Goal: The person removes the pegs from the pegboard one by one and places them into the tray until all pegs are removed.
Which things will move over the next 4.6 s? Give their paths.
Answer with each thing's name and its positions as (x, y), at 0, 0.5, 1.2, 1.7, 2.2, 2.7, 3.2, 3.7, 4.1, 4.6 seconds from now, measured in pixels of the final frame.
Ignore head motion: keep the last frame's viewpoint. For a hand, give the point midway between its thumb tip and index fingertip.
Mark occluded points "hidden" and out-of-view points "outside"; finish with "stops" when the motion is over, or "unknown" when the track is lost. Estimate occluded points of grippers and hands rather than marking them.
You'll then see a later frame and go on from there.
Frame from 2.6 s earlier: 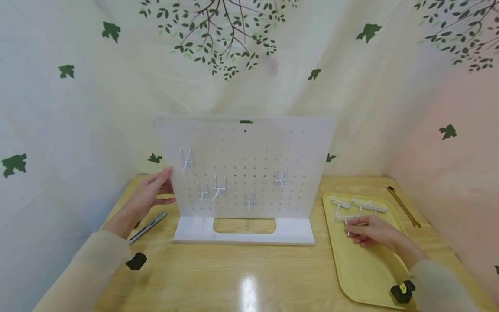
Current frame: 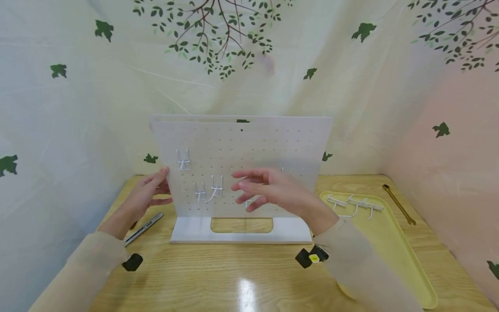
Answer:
white pegboard hook: (184, 162) (184, 162) (184, 162) (183, 161) (180, 160) (195, 161) (228, 156) (246, 159) (268, 161) (314, 173)
right hand: (237, 182) (197, 173) (176, 167) (176, 168) (174, 169) (191, 172) (225, 167) (243, 173) (264, 175) (309, 186)

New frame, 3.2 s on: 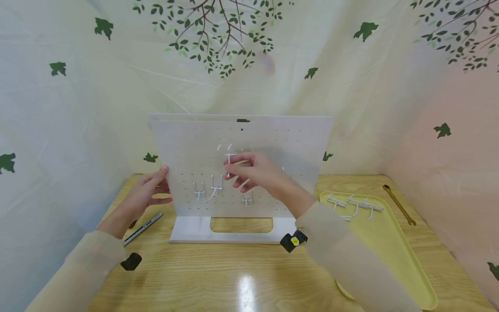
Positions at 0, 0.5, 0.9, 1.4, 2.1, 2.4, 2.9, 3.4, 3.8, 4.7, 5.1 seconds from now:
white pegboard hook: (228, 156) (246, 159) (268, 161) (314, 173) (357, 205) (366, 218) (363, 220) stops
right hand: (225, 167) (243, 172) (265, 175) (309, 186) (359, 214) (362, 227) (361, 228) (360, 228) (361, 230) (326, 201) (300, 185)

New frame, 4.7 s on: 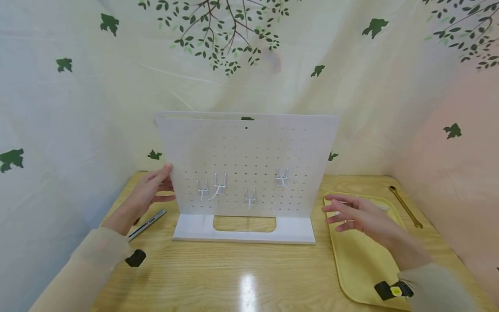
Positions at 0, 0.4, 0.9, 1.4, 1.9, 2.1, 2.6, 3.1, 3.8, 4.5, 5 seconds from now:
white pegboard hook: (281, 178) (281, 178) (281, 178) (281, 178) (282, 178) (282, 178) (282, 177) (285, 174) (307, 174) (349, 186) (374, 200)
right hand: (330, 201) (305, 185) (282, 182) (279, 182) (279, 182) (280, 182) (280, 182) (281, 180) (302, 183) (346, 197) (371, 208)

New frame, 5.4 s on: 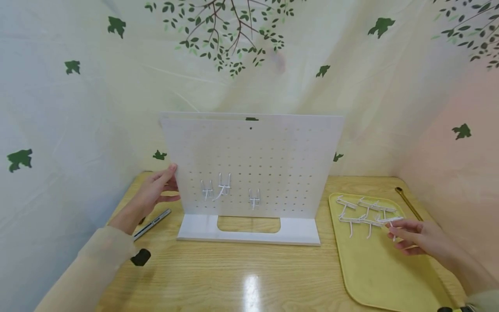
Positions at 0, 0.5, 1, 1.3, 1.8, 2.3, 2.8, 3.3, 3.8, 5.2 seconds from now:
white pegboard hook: (389, 223) (397, 229) (396, 224) (392, 226) stops
right hand: (389, 228) (395, 237) (393, 231) (387, 233) (388, 236) (362, 220) (308, 206) (264, 207) (250, 207) (248, 205)

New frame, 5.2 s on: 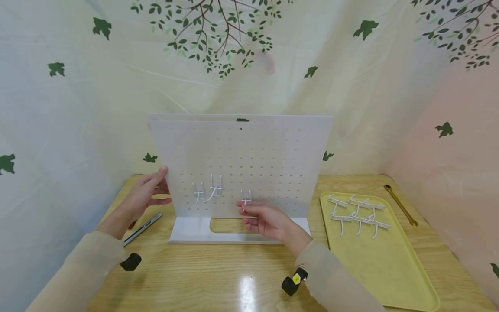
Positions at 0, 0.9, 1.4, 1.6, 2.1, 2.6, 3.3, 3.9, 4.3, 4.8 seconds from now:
white pegboard hook: (246, 200) (260, 197) (293, 194) (316, 194) (347, 209) (351, 234) (345, 239) stops
right hand: (240, 206) (255, 207) (288, 203) (311, 203) (346, 217) (352, 242) (348, 247) (352, 253) (348, 249) (306, 220)

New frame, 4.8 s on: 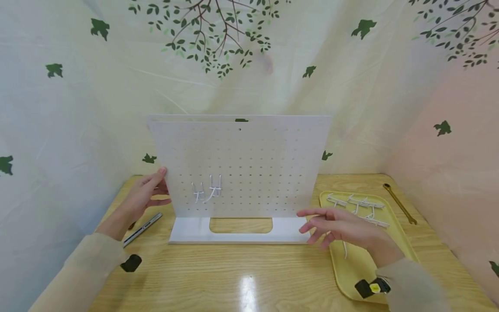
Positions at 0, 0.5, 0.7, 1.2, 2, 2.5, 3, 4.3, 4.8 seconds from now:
long white pegboard hook: (214, 189) (214, 189) (214, 189) (214, 189) (214, 189) (213, 189) (211, 191) (263, 203) (308, 202)
right hand: (306, 219) (250, 201) (233, 199) (211, 197) (207, 197) (206, 197) (206, 200) (260, 214) (304, 211)

